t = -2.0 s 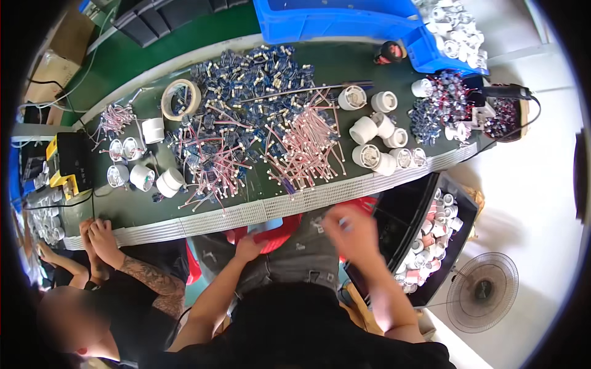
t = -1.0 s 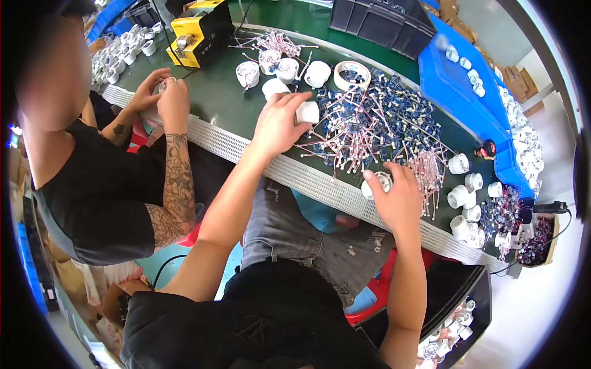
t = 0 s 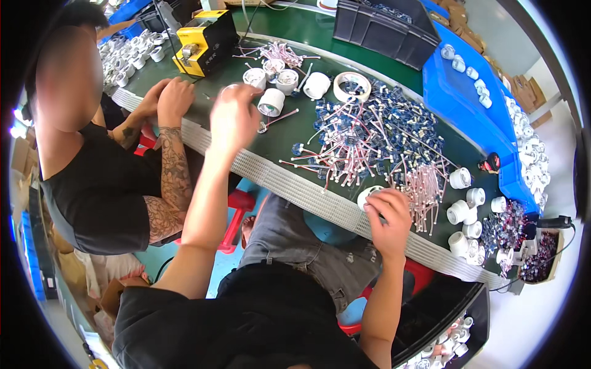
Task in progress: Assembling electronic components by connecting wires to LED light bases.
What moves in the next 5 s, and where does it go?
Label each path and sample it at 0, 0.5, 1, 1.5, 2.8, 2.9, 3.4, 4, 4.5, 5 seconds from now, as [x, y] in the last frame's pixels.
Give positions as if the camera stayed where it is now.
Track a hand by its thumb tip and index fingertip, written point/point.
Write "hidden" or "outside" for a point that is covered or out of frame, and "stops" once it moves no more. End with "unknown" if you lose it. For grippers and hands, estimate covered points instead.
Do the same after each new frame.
small blue circuit board with wire: [297, 149] [281, 135] [318, 196] [350, 198] [352, 208] stops
small purple screwdriver: [381, 217] [387, 204] [382, 210] hidden hidden hidden hidden hidden hidden hidden
left hand: [252, 109]/[258, 95] [278, 138]/[277, 132] [315, 198]/[322, 191] [346, 202]/[349, 196] [347, 212]/[350, 207] [347, 213]/[349, 207] [346, 216]/[350, 209] [343, 217]/[347, 212] [343, 218]/[347, 211] [346, 214]/[347, 209]
right hand: [367, 206]/[370, 200] [369, 195]/[372, 189] [372, 193]/[374, 188] [361, 202]/[364, 200] [357, 212]/[363, 211] [357, 211]/[362, 212] [358, 216]/[362, 213] [355, 218]/[362, 217] [356, 219]/[360, 216] [359, 213]/[364, 212]

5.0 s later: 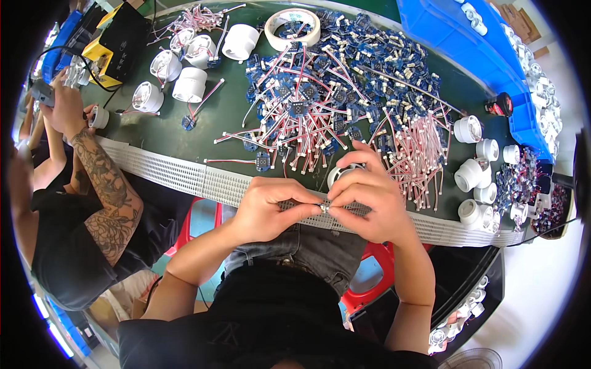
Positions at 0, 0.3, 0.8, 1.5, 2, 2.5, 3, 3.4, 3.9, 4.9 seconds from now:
small blue circuit board with wire: [323, 208] [323, 207] [323, 208] [326, 215] [325, 214] [325, 219] [326, 213] [310, 204] [311, 202] [318, 208]
small purple screwdriver: hidden hidden hidden hidden hidden hidden hidden [380, 191] [394, 219] [326, 214]
left hand: [316, 210]/[317, 203] [315, 209]/[315, 203] [316, 213]/[316, 206] [318, 219]/[320, 211] [318, 216]/[319, 210] [320, 223]/[320, 216] [318, 217]/[318, 210] [306, 205]/[306, 200] [310, 201]/[314, 195] [311, 209]/[316, 202]
right hand: [333, 208]/[341, 207] [330, 208]/[340, 209] [330, 211]/[340, 214] [330, 220]/[339, 215] [331, 217]/[336, 209] [329, 224]/[334, 214] [339, 216]/[345, 196] [375, 191]/[383, 179] [394, 217]/[395, 198] [330, 216]/[325, 215]

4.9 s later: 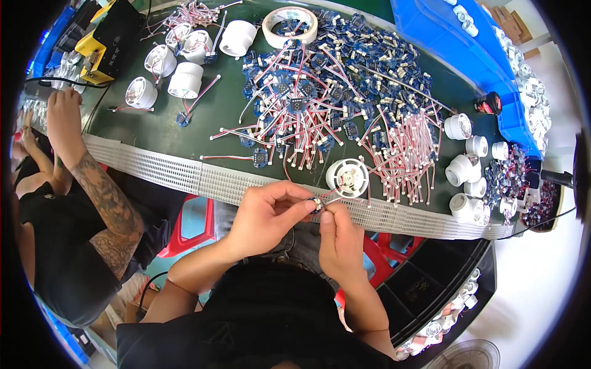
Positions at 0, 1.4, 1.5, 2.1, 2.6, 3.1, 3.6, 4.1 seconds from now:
white round lamp base: [348, 178] [348, 178] [351, 178] [143, 95] [149, 93] stops
white round lamp base: [457, 126] [457, 126] [457, 126] [457, 126] [458, 127] [385, 195] [291, 190] [300, 208]
small blue circuit board with wire: [316, 204] [320, 208] [322, 206] [160, 104] hidden hidden hidden hidden
small blue circuit board with wire: [260, 158] [260, 158] [260, 158] [260, 158] [260, 158] [258, 148] [253, 214] [275, 204]
small purple screwdriver: [324, 209] [326, 215] [329, 212] [350, 193] [350, 193] [350, 193] hidden hidden
left hand: [309, 204]/[313, 198] [316, 206]/[314, 202] [312, 204]/[310, 199] [151, 104]/[156, 101] [223, 159]/[216, 143] [254, 166]/[259, 146] [247, 214]/[258, 203] [271, 201]/[281, 190]
right hand: [328, 212]/[322, 211] [302, 220]/[321, 204] [312, 217]/[327, 205] [384, 163]/[401, 148] [470, 136]/[472, 134] [441, 186]/[428, 179] [307, 211]/[300, 195] [291, 200]/[286, 185]

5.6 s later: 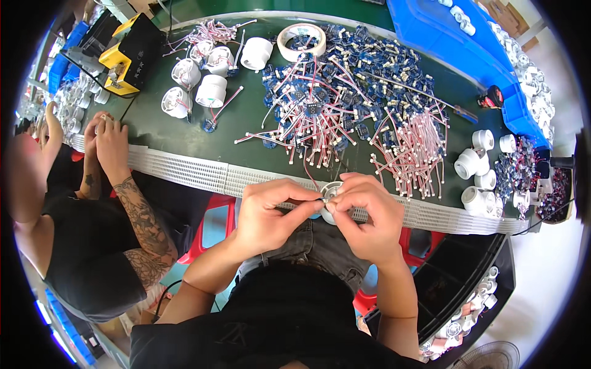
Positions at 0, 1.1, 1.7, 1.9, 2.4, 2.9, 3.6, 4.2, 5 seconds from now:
white round lamp base: [336, 202] [329, 207] [330, 207] [330, 208] [328, 209] [329, 208] [335, 167] [331, 173] [329, 174]
small blue circuit board with wire: [322, 203] [312, 199] [311, 195] [311, 195] [312, 199] [313, 196] [317, 188] [319, 192] [324, 191]
left hand: [316, 204]/[315, 198] [303, 200]/[306, 192] [302, 197]/[306, 187] [304, 197]/[308, 187] [307, 202]/[310, 194] [307, 204]/[310, 196] [311, 195]/[313, 184] [313, 197]/[311, 191] unknown
right hand: [333, 204]/[340, 205] [322, 204]/[329, 204] [326, 200]/[334, 197] [326, 200]/[334, 198] [319, 203]/[329, 200] [318, 205]/[327, 199] [326, 192]/[330, 184] [327, 195]/[334, 193] [329, 196]/[340, 200]

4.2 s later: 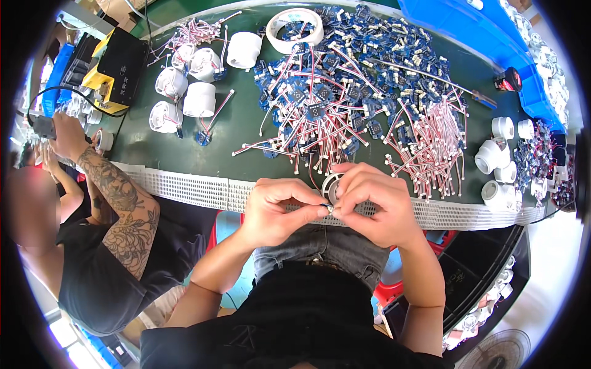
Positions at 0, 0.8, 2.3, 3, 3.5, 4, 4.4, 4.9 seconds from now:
small blue circuit board with wire: [328, 208] [334, 207] [335, 208] [336, 201] [315, 198] [319, 206] [322, 208] [330, 209]
small purple screwdriver: hidden hidden hidden hidden [407, 192] [330, 214] [333, 214] hidden
right hand: [337, 211]/[345, 210] [339, 210]/[352, 215] [341, 211]/[345, 207] [348, 207]/[350, 194] [398, 187]/[399, 177] [334, 223]/[332, 217] [336, 218]/[333, 211] [322, 221]/[336, 222]

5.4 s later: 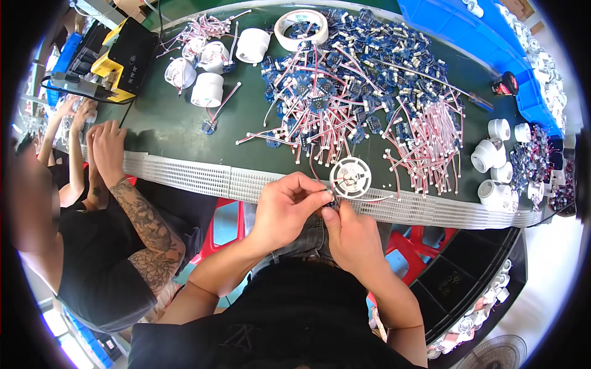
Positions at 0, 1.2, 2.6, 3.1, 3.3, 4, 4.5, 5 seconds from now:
white round lamp base: [350, 177] [350, 177] [350, 177] [350, 177] [350, 177] [350, 177] [344, 172] [165, 122]
small blue circuit board with wire: [331, 201] [334, 204] [331, 204] [327, 206] [327, 206] [325, 206] [316, 202] hidden
small purple screwdriver: hidden hidden [335, 213] [331, 213] [330, 213] [330, 213] [333, 205] [375, 168]
left hand: [325, 193]/[322, 190] [325, 202]/[323, 198] [322, 201]/[321, 193] [318, 204]/[319, 195] [318, 203]/[319, 195] [319, 204]/[319, 196] [303, 193]/[303, 188] [178, 128]/[179, 121]
right hand: [322, 211]/[335, 214] [322, 218]/[333, 199] [323, 219]/[336, 208] [318, 219]/[334, 220] [318, 217]/[333, 219] [318, 218]/[333, 216] [326, 214]/[340, 212] [423, 153]/[446, 139]

